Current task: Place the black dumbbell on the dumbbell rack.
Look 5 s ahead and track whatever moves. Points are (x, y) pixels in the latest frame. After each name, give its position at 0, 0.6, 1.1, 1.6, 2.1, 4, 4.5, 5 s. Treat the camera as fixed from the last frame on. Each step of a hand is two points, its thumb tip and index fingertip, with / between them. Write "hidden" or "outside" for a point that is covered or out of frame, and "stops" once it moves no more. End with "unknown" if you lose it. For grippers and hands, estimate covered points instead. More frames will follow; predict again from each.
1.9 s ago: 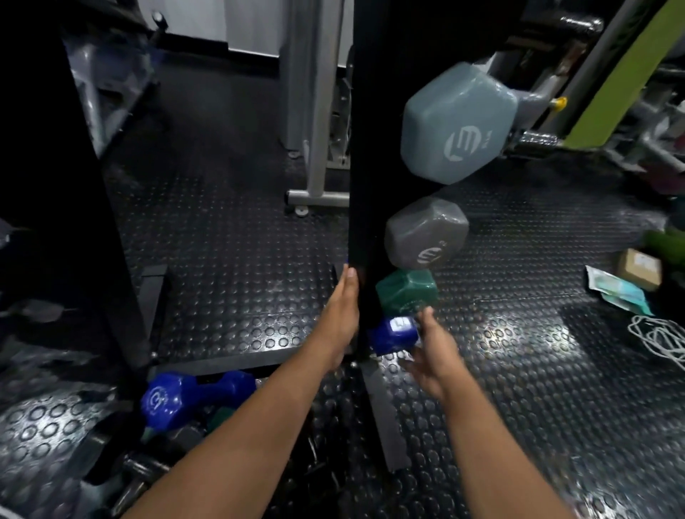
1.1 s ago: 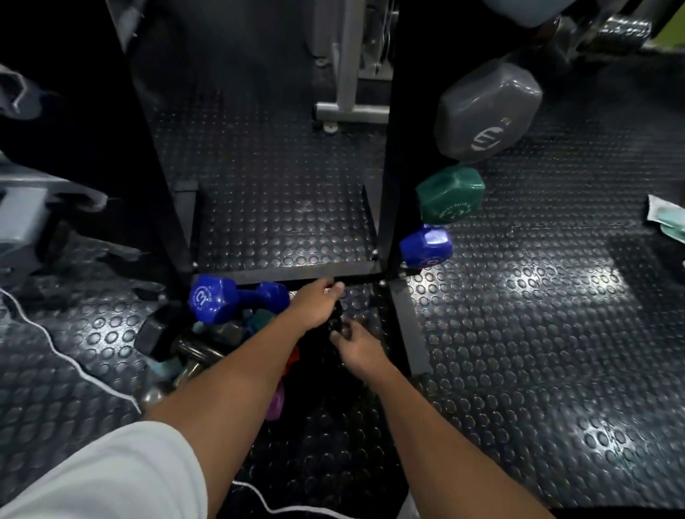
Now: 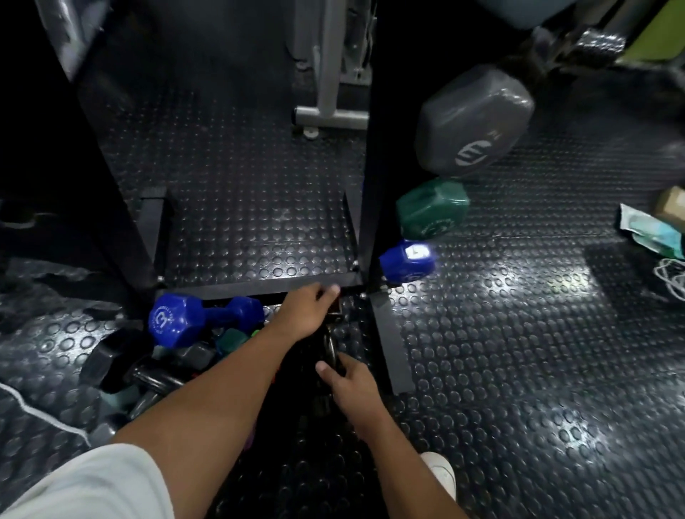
black dumbbell: (330, 348) (463, 329) (445, 245) (410, 285) (398, 289) stops
left hand: (338, 286)/(327, 294) (355, 237)/(361, 246) (363, 220)/(389, 234) (359, 219)/(382, 230) (367, 224)/(367, 232) unknown
right hand: (319, 364)/(317, 361) (420, 329)/(412, 331) (407, 265)/(405, 265) (402, 254)/(392, 254) (414, 260)/(400, 268) (248, 408)/(240, 421) (189, 395)/(205, 387) (173, 394)/(207, 367)

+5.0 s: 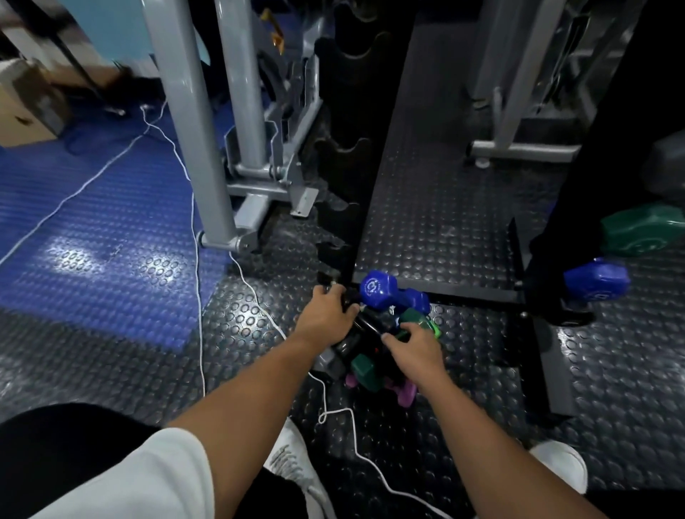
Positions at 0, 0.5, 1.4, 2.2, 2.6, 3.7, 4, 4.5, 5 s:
black dumbbell: (370, 323) (372, 324) (370, 324) (329, 302) (319, 302) (322, 260) (323, 260) (327, 257) (326, 268)
left hand: (358, 306)/(342, 291) (362, 307)/(341, 296) (361, 306)/(342, 298) (304, 257)/(291, 262) (288, 253)/(297, 269) (309, 208)/(302, 225) (304, 212)/(311, 229) (318, 219)/(314, 220) (326, 223)/(332, 236)
right hand: (382, 335)/(398, 327) (372, 356)/(384, 344) (375, 351)/(383, 347) (335, 321)/(334, 329) (309, 315)/(315, 321) (343, 320)/(343, 306) (338, 322)/(347, 300) (343, 260)/(355, 242) (350, 258)/(357, 245)

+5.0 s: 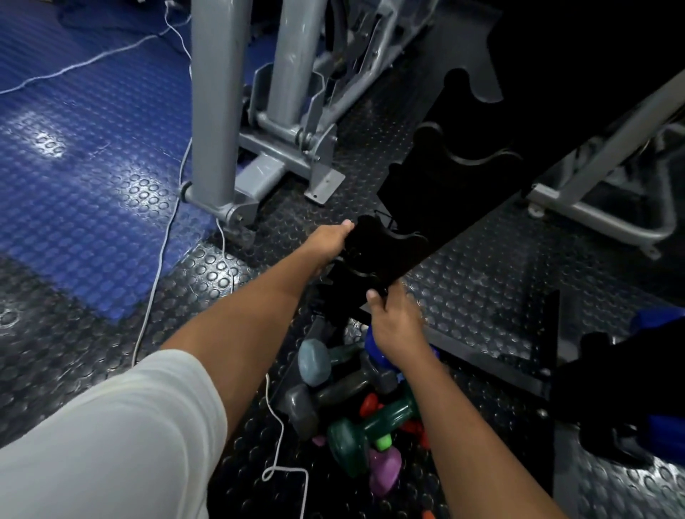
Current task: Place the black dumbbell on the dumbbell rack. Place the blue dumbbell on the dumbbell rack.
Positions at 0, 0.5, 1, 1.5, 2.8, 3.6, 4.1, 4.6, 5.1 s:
black dumbbell: (330, 280) (326, 296) (332, 308) stops
blue dumbbell: (385, 349) (385, 349) (397, 348) (404, 354) (418, 337) (307, 335) (311, 235) (346, 225) (340, 236)
left hand: (350, 228)/(350, 245) (311, 271)/(318, 290) (312, 324)/(311, 334) (378, 383)/(360, 356) (412, 340)/(385, 323) (298, 359)/(317, 365) (297, 255)/(302, 265) (330, 218)/(303, 240) (339, 248)/(315, 249)
right hand: (372, 290)/(383, 274) (375, 292)/(381, 275) (391, 365)/(413, 322) (409, 392)/(417, 363) (444, 326)/(447, 342) (362, 287)/(389, 279) (440, 224)/(417, 215) (434, 229)/(409, 215) (432, 231)/(401, 220)

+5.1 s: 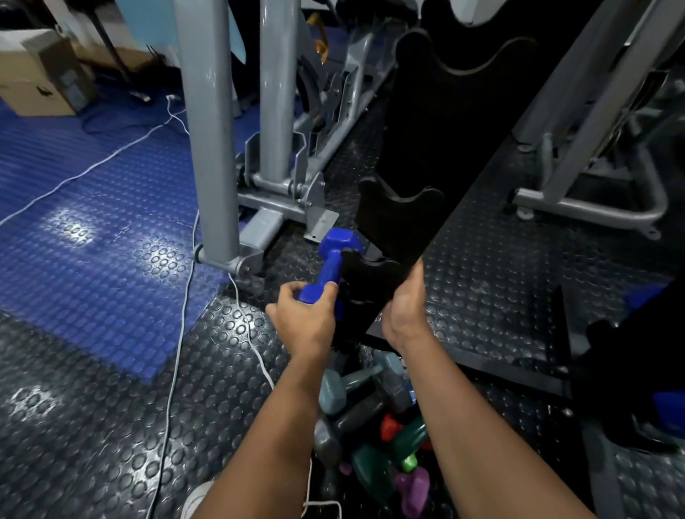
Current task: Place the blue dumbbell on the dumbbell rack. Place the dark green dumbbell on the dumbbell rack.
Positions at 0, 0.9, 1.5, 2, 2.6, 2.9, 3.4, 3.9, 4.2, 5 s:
blue dumbbell: (330, 272) (364, 280) (357, 296) (356, 316) stops
dark green dumbbell: (400, 446) (400, 446) (400, 446) (406, 444) (411, 441) (422, 430) (358, 414) (303, 250) (342, 206) (375, 243)
left hand: (332, 282)/(311, 287) (349, 291)/(339, 293) (346, 312)/(324, 312) (372, 456)/(347, 463) (377, 439)/(348, 459) (387, 417)/(388, 422) (350, 456)/(402, 506) (295, 271)/(314, 285) (336, 218)/(351, 234) (361, 217)/(348, 244)
right hand: (409, 254)/(379, 249) (415, 249)/(377, 247) (407, 267)/(387, 268) (432, 392)/(448, 391) (420, 405)/(434, 399) (443, 392)/(457, 382) (365, 317)/(382, 289) (458, 214)/(447, 216) (448, 209)/(433, 206) (445, 212)/(425, 211)

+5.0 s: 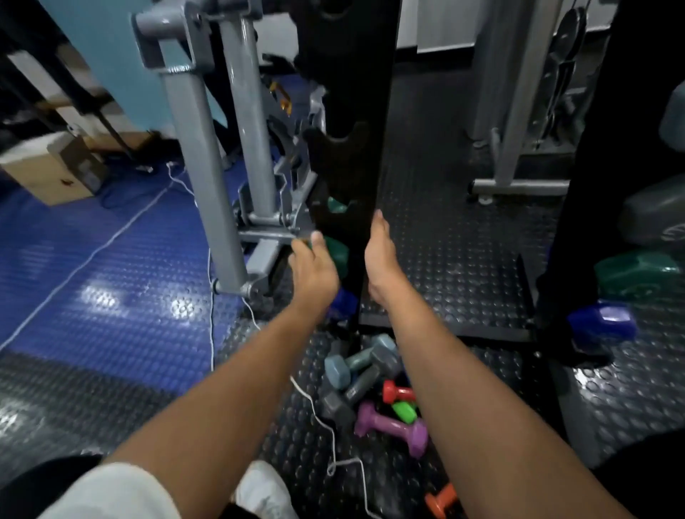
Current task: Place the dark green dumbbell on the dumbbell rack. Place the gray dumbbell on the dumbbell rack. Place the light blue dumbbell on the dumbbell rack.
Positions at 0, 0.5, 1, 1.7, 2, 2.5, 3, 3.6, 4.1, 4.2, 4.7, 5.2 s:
dark green dumbbell: (335, 244) (333, 260) stops
gray dumbbell: (362, 385) (362, 385) (356, 385) (358, 385) (361, 380) (353, 358) (292, 313) (283, 187) (314, 192) (317, 193) (338, 204) (336, 215)
left hand: (318, 227)/(318, 249) (319, 284)/(311, 296) (341, 371)/(320, 379) (349, 391)/(337, 396) (350, 387)/(337, 389) (328, 347)/(340, 366) (292, 326)/(309, 338) (280, 204)/(289, 214) (294, 153)/(291, 182) (297, 153)/(288, 183) (360, 200)/(316, 168) (355, 284)/(307, 228)
right hand: (375, 213)/(370, 215) (372, 260)/(374, 260) (365, 345)/(383, 339) (370, 367)/(381, 353) (375, 365)/(381, 352) (368, 343)/(379, 326) (282, 265)/(283, 214) (388, 141)/(384, 135) (386, 130)/(384, 124) (387, 135)/(385, 126) (381, 145)/(376, 141) (344, 254)/(370, 220)

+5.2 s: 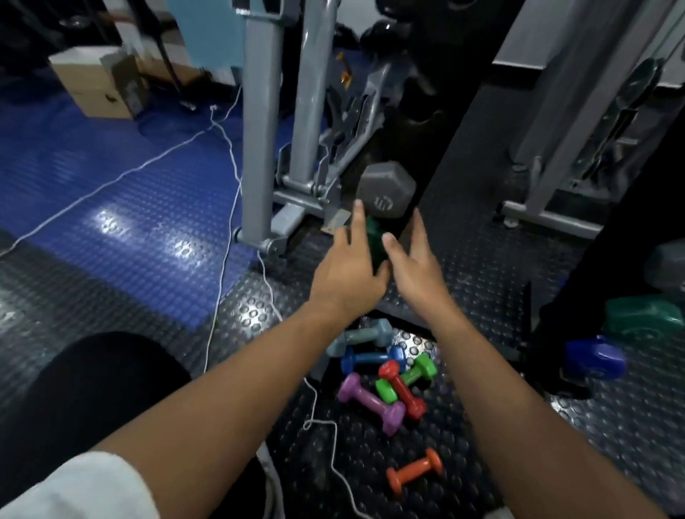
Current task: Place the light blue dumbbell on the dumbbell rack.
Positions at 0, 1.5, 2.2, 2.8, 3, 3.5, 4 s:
light blue dumbbell: (360, 337) (343, 318) (327, 167) (381, 35) (405, 28) (433, 99) (423, 105)
left hand: (388, 259)/(360, 197) (329, 330)/(314, 317) (300, 175)/(303, 178) (377, 32)/(353, 56) outside/(386, 44) (423, 34)/(415, 49) (417, 67)/(399, 89)
right hand: (386, 230)/(415, 206) (363, 308)/(373, 311) (356, 102)/(382, 72) (503, 61)/(498, 61) (499, 66)/(494, 63) (495, 67)/(495, 61) (465, 92)/(474, 82)

